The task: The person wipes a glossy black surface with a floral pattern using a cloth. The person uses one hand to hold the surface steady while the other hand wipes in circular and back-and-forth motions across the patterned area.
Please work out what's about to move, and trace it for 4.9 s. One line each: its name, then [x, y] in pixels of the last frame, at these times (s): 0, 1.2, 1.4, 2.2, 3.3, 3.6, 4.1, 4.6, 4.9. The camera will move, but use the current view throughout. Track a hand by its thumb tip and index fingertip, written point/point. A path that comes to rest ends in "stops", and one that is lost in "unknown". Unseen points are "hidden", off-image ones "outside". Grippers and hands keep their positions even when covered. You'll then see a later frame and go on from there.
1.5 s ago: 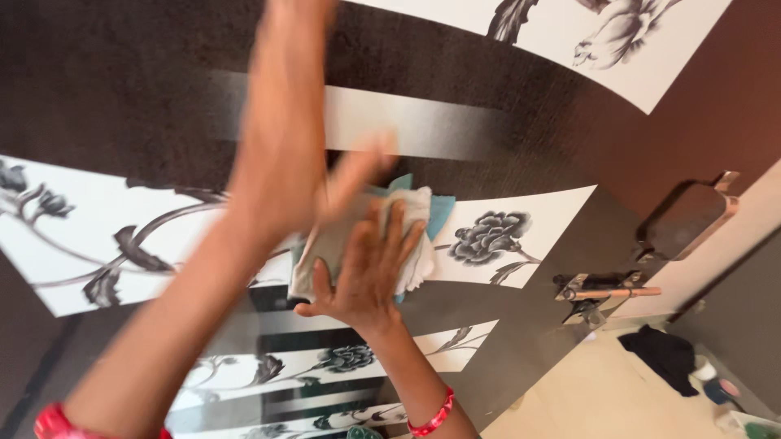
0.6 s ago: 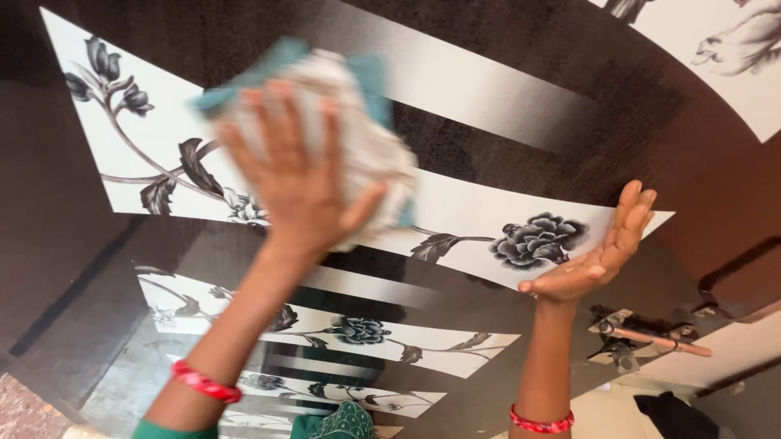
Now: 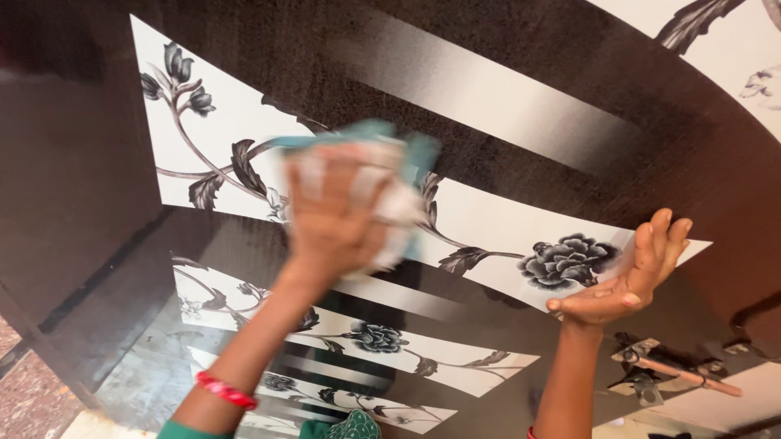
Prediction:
white and teal cleaning cloths: [354, 198] [296, 55] [463, 60] outside outside [726, 115] outside [770, 50] [619, 83]
left hand: [392, 215]/[385, 164] [368, 76]/outside [511, 118]/[494, 28] outside outside [706, 217]/outside outside outside [616, 169]/[700, 67]
right hand: [552, 298]/[642, 223] [545, 294]/[618, 228] [551, 292]/[612, 220] [551, 280]/[605, 222] [572, 278]/[631, 226] [575, 280]/[683, 235] [612, 269]/[701, 239] [630, 270]/[713, 238] [611, 265]/[708, 238]

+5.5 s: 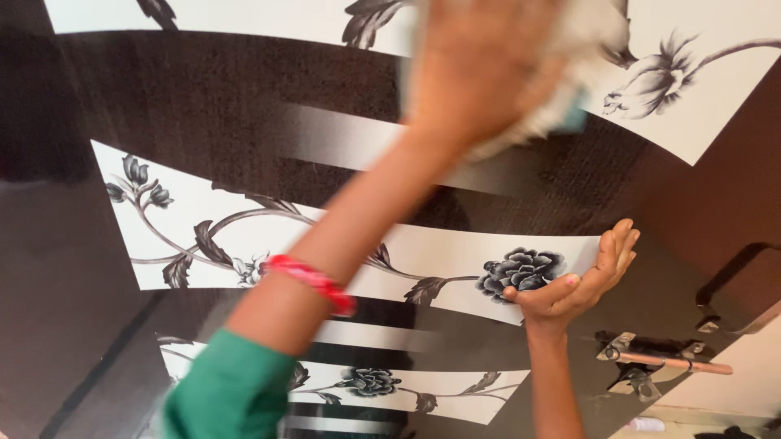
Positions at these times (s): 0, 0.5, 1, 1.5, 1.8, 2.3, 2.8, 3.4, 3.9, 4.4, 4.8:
white and teal cleaning cloths: [512, 61] [437, 144] [413, 64] [466, 198] [194, 109] [523, 199] [181, 179] [446, 253] [163, 192] [518, 223] [545, 213]
left hand: [565, 62]/outside [474, 196]/[486, 113] [517, 60]/outside [492, 248]/[509, 180] [292, 124]/[223, 36] [550, 239]/[564, 172] [269, 200]/[211, 141] [478, 282]/[482, 227] [235, 203]/[168, 151] [542, 256]/[560, 190] [557, 264]/[558, 190]
right hand: [569, 270]/[606, 233] [554, 276]/[608, 236] [529, 284]/[614, 233] [528, 289]/[629, 243] [531, 286]/[612, 236] [520, 295]/[612, 231] [514, 291]/[596, 231] [517, 293]/[589, 230] [512, 289]/[581, 230] [523, 298]/[596, 237] [482, 324]/[560, 205]

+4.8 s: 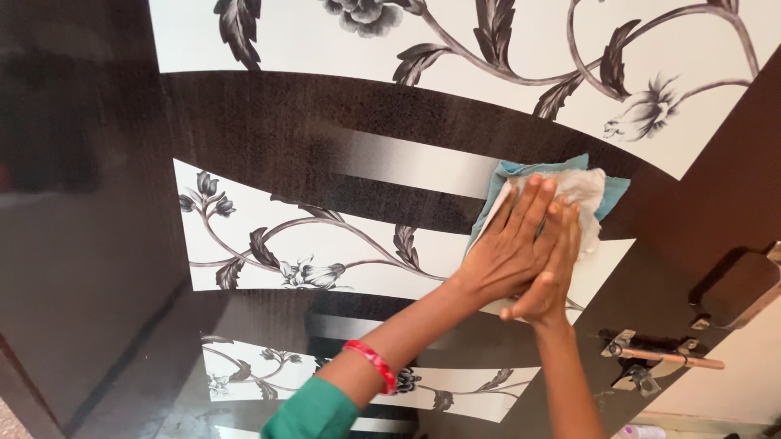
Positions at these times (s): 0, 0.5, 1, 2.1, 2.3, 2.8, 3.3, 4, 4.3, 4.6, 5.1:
white and teal cleaning cloths: [547, 219] [589, 211] [654, 165] [715, 157] [575, 211] [706, 114] [549, 231] [685, 184] [558, 211] [626, 144] [577, 213]
left hand: [555, 264]/[557, 200] [441, 102]/[400, 26] [431, 107]/[394, 28] [416, 104]/[386, 34] [418, 105]/[385, 36] [414, 102]/[382, 30] [419, 100]/[380, 31] [426, 104]/[386, 39] [428, 106]/[385, 40] [440, 120]/[388, 38] [435, 117]/[380, 38]
right hand: [497, 312]/[560, 213] [514, 237]/[605, 158] [607, 128]/[671, 67] [619, 175]/[766, 96] [510, 218]/[589, 159] [614, 111]/[703, 33] [505, 242]/[515, 199] [605, 207]/[693, 133] [502, 231]/[524, 175] [569, 148]/[621, 86] [510, 233]/[569, 165]

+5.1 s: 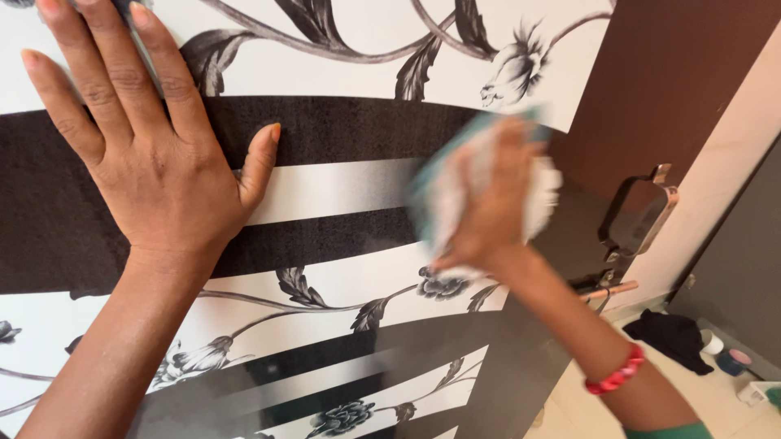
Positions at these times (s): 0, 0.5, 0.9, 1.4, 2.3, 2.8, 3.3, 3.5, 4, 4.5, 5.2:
white and teal cleaning cloths: [486, 193] [567, 26] [581, 97] [450, 42] [365, 173] [598, 119] [466, 237] [346, 164] [573, 96] [414, 145] [438, 29]
left hand: [273, 121]/[142, 21] [267, 124]/[128, 2] [271, 122]/[122, 2] [259, 118]/[126, 1] [248, 117]/[131, 10] [263, 123]/[144, 11] [256, 115]/[140, 14] [232, 110]/[136, 7] [238, 114]/[133, 5] [481, 246]/[475, 141] [477, 72]/outside
right hand: [422, 234]/[461, 140] [468, 65]/outside [483, 157]/[597, 27] [402, 66]/outside [319, 190]/[329, 95] [532, 144]/[639, 65] [397, 253]/[513, 196] [305, 177]/[299, 91] [484, 109]/[618, 7] [405, 149]/[476, 81] [523, 165]/[560, 82]

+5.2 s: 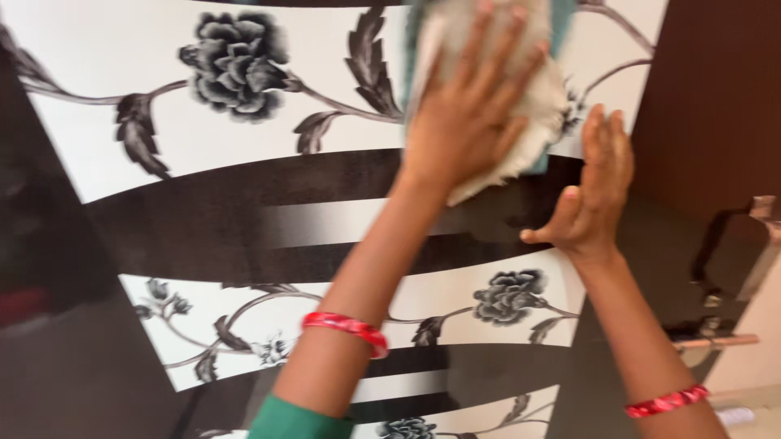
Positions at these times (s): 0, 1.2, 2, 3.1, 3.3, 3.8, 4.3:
white and teal cleaning cloths: [488, 91] [562, 128] [95, 98] [207, 158] [159, 172] [528, 188] [283, 239]
left hand: [521, 118]/[536, 41] [580, 172]/[620, 104] [156, 58]/outside [276, 172]/[233, 107] [233, 175]/[176, 118] [557, 235]/[571, 165] [337, 252]/[316, 198]
right hand: [562, 187]/[594, 119] [577, 195]/[623, 128] [571, 188]/[592, 131] [567, 198]/[605, 136] [563, 202]/[599, 136] [585, 200]/[601, 135] [555, 223]/[595, 146]

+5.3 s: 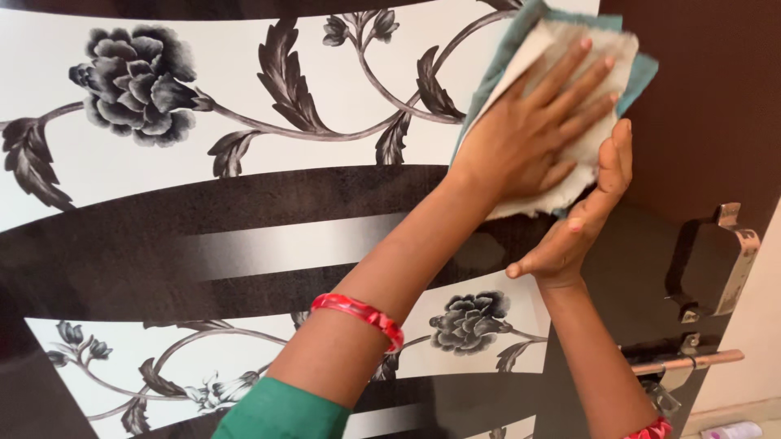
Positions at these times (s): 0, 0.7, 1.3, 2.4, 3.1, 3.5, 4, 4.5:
white and teal cleaning cloths: [552, 110] [5, 139] [423, 126] [21, 162] [552, 111] [334, 109] outside [425, 145]
left hand: [569, 157]/[614, 83] [72, 126]/outside [470, 159]/[474, 77] [89, 132]/outside [578, 161]/[611, 74] [397, 140]/[381, 49] [58, 140]/outside [478, 176]/[468, 95]
right hand: [515, 258]/[606, 147] [515, 227]/[546, 161] [507, 247]/[608, 152] [518, 244]/[591, 155] [554, 225]/[617, 146] [533, 229]/[585, 153] [535, 219]/[574, 153] [540, 229]/[587, 151]

